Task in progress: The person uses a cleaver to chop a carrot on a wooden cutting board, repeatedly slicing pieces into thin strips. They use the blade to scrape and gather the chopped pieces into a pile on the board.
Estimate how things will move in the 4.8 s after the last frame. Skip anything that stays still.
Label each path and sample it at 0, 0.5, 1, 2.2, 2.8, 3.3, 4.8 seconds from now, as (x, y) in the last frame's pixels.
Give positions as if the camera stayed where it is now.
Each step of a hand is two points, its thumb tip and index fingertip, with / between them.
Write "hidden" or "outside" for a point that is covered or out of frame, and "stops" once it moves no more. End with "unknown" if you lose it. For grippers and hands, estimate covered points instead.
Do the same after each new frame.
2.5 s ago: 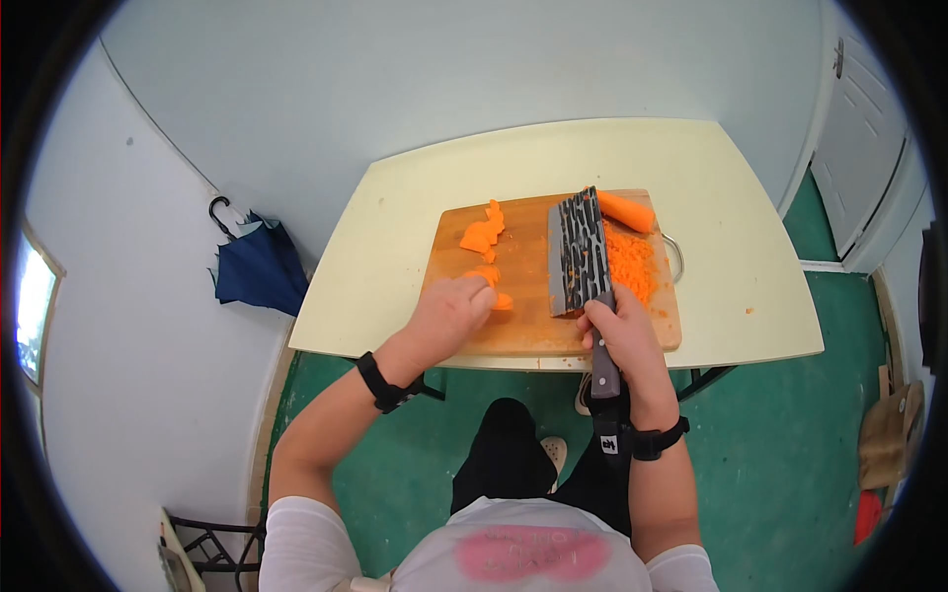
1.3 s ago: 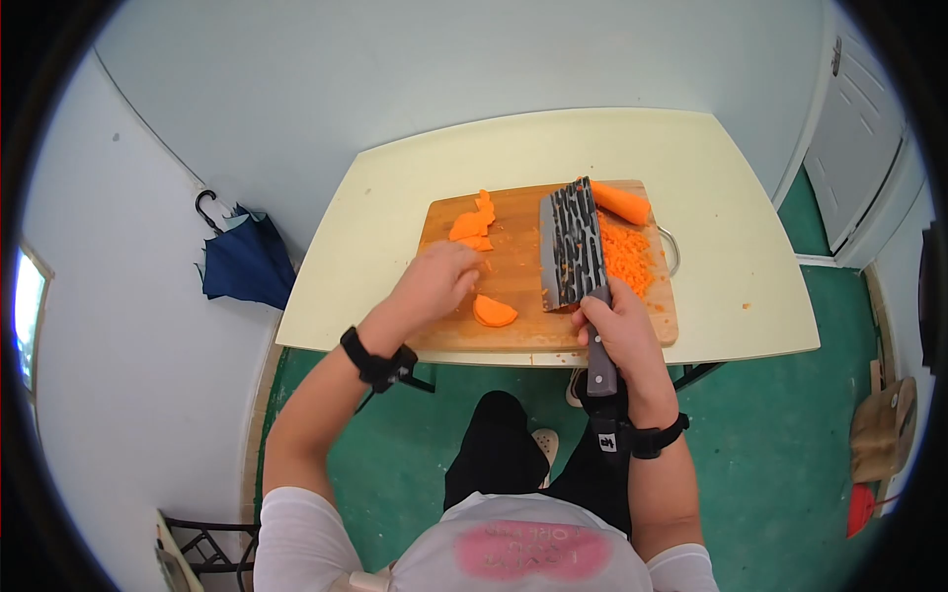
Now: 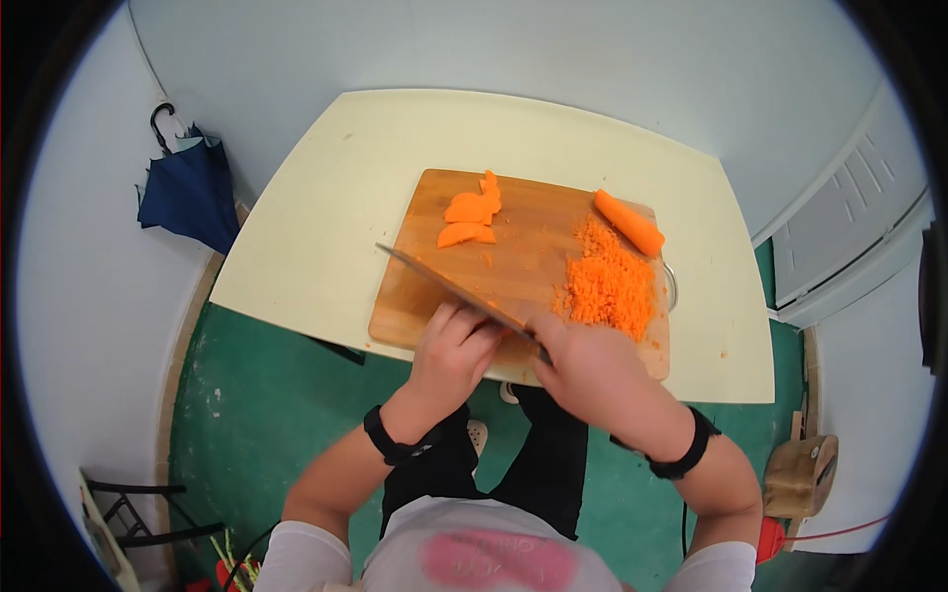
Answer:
cleaver with patterned blade: (467, 296) (458, 301) (492, 275) (470, 307) (467, 299) (470, 300) (473, 306)
half-round stack of carrot slices: hidden hidden (506, 280) hidden hidden hidden (478, 277)
right hand: (535, 357)/(548, 343) (532, 363)/(542, 351) (566, 343)/(559, 312) (541, 368)/(548, 360) (542, 350)/(548, 345) (548, 358)/(552, 346) (556, 355)/(554, 342)

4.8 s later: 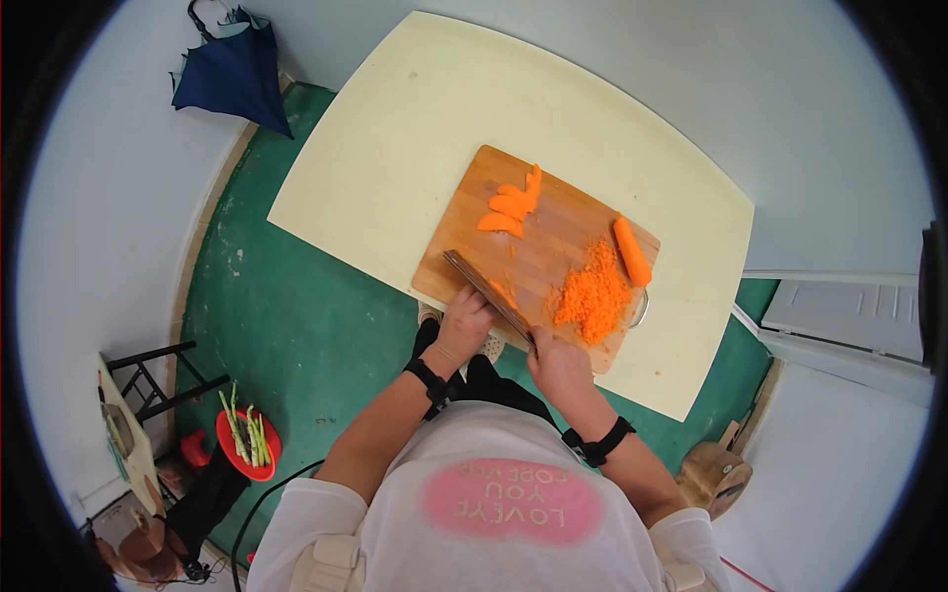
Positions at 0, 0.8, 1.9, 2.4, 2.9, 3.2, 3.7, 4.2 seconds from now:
cleaver with patterned blade: (492, 296) (489, 292) (485, 294) (473, 281) (478, 287) (483, 281) (466, 280) (481, 293)
right hand: (533, 349)/(535, 339) (529, 343)/(533, 334) (529, 345)/(533, 335) (517, 324)/(523, 318) (522, 333)/(526, 322) (524, 332)/(526, 318) (515, 325)/(517, 316) (523, 338)/(529, 332)

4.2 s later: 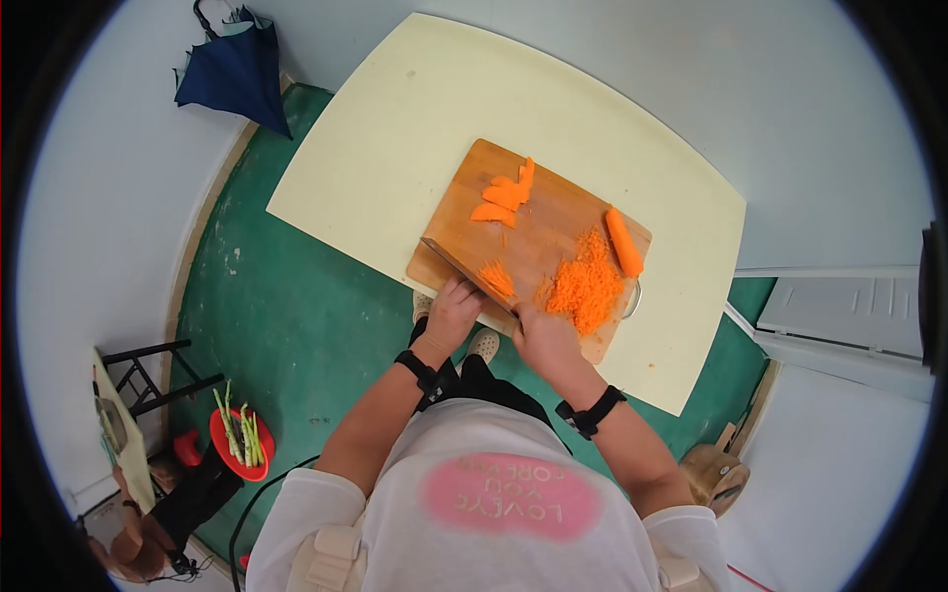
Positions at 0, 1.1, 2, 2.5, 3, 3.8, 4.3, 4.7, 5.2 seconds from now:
cleaver with patterned blade: (474, 280) (471, 268) (469, 276) (467, 271) (460, 261) (472, 261) (482, 266) (537, 259) (544, 272)
left hand: (477, 302)/(484, 292) (479, 303)/(485, 296) (477, 303)/(481, 295) (475, 306)/(480, 296) (477, 303)/(480, 293) (476, 304)/(479, 295) (476, 303)/(483, 288) (492, 290)/(522, 275) (507, 291)/(514, 277)
right hand: (516, 324)/(522, 319) (512, 316)/(513, 309) (513, 326)/(514, 319) (509, 325)/(512, 316) (497, 307)/(502, 302) (502, 310)/(508, 303) (514, 316)/(518, 307) (557, 313)/(561, 302) (558, 326)/(560, 318)

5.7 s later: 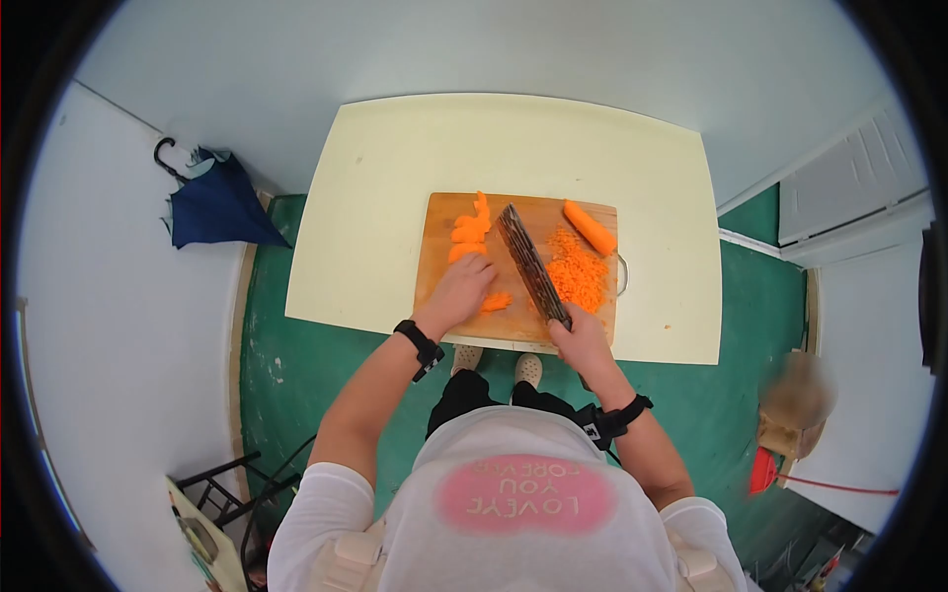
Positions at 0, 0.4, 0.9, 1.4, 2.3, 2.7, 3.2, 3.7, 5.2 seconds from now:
cleaver with patterned blade: (533, 268) (540, 271) (525, 275) (549, 286) (519, 293) (519, 294) (499, 282) stops
left hand: (486, 285)/(493, 269) (489, 292)/(488, 289) (485, 272)/(504, 275) (499, 287)/(494, 287) (496, 312)/(503, 290) (498, 310)/(502, 297) (497, 311)/(501, 302) stops
right hand: (552, 323)/(555, 319) (547, 319)/(547, 323) (536, 312)/(534, 317) (552, 330)/(551, 331) (525, 344)/(535, 337) (520, 346)/(532, 341) (502, 335)/(511, 336) stops

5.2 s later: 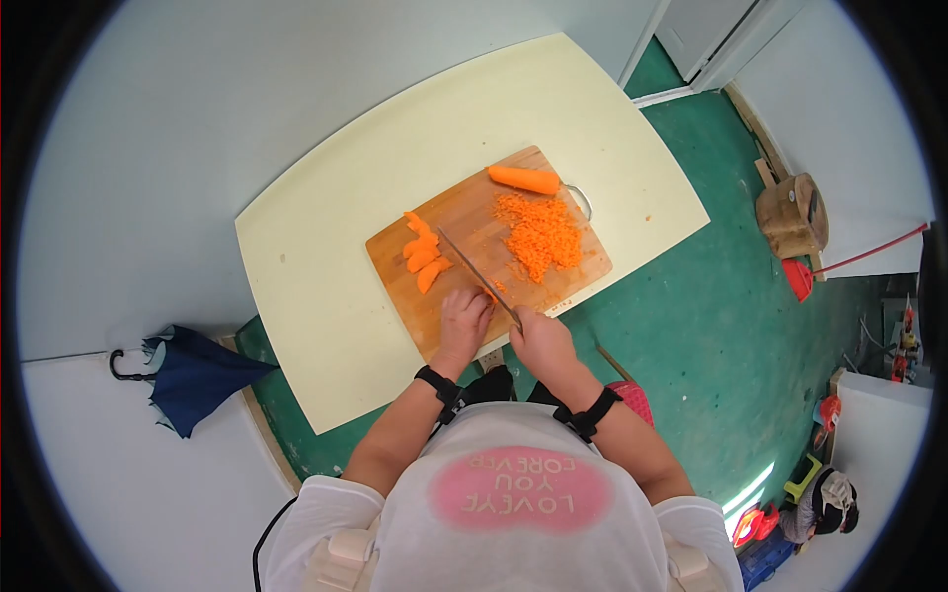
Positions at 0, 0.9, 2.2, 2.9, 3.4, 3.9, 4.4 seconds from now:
cleaver with patterned blade: (483, 280) (474, 270) (468, 278) (471, 272) (500, 254) (476, 283) (473, 288)
half-round stack of carrot slices: (492, 295) (498, 290) (498, 292) (499, 289) (479, 307) (476, 308) hidden
left hand: (490, 308)/(488, 301) (486, 308)/(484, 301) (484, 315)/(482, 306) (482, 313)/(481, 307) (489, 328)/(478, 297) (481, 317)/(475, 303) (477, 314)/(477, 308)
right hand: (513, 326)/(521, 321) (500, 316)/(505, 311) (493, 327)/(497, 311) (496, 322)/(498, 307) (525, 305)/(529, 289) (509, 331)/(510, 309) (496, 342)/(501, 325)

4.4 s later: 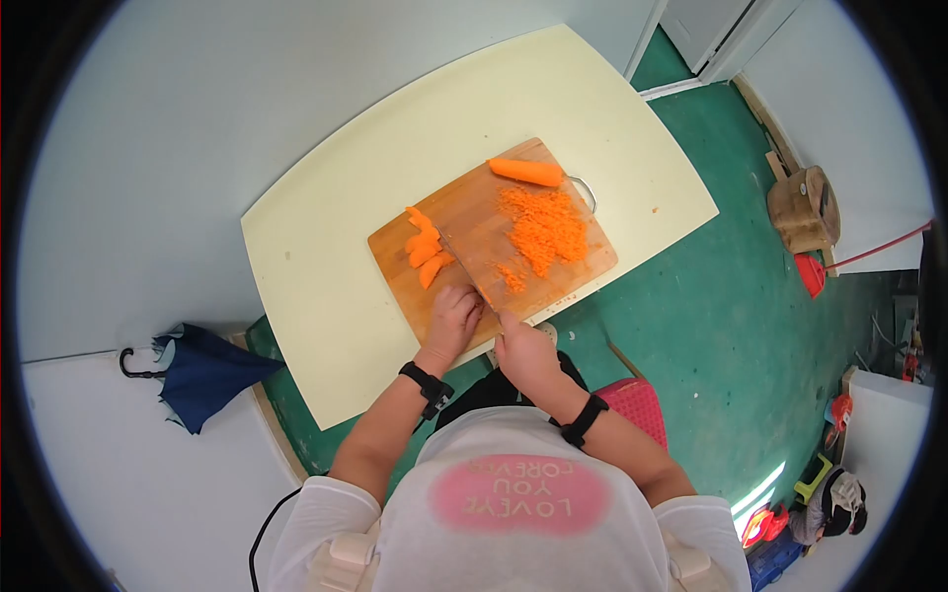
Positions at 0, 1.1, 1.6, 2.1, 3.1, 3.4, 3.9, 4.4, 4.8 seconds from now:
left hand: (479, 309)/(479, 303) (472, 314)/(470, 302) (472, 309)/(471, 302) (470, 307)/(470, 301) (465, 308)/(466, 302) (467, 306)/(466, 301) (464, 309)/(463, 302) stops
right hand: (497, 338)/(503, 321) (489, 348)/(499, 326) (478, 326)/(488, 305) (480, 343)/(488, 325) (483, 329)/(493, 313) (474, 339)/(483, 325) (474, 343)/(482, 326) (475, 334)/(487, 318) (468, 326)/(479, 312)

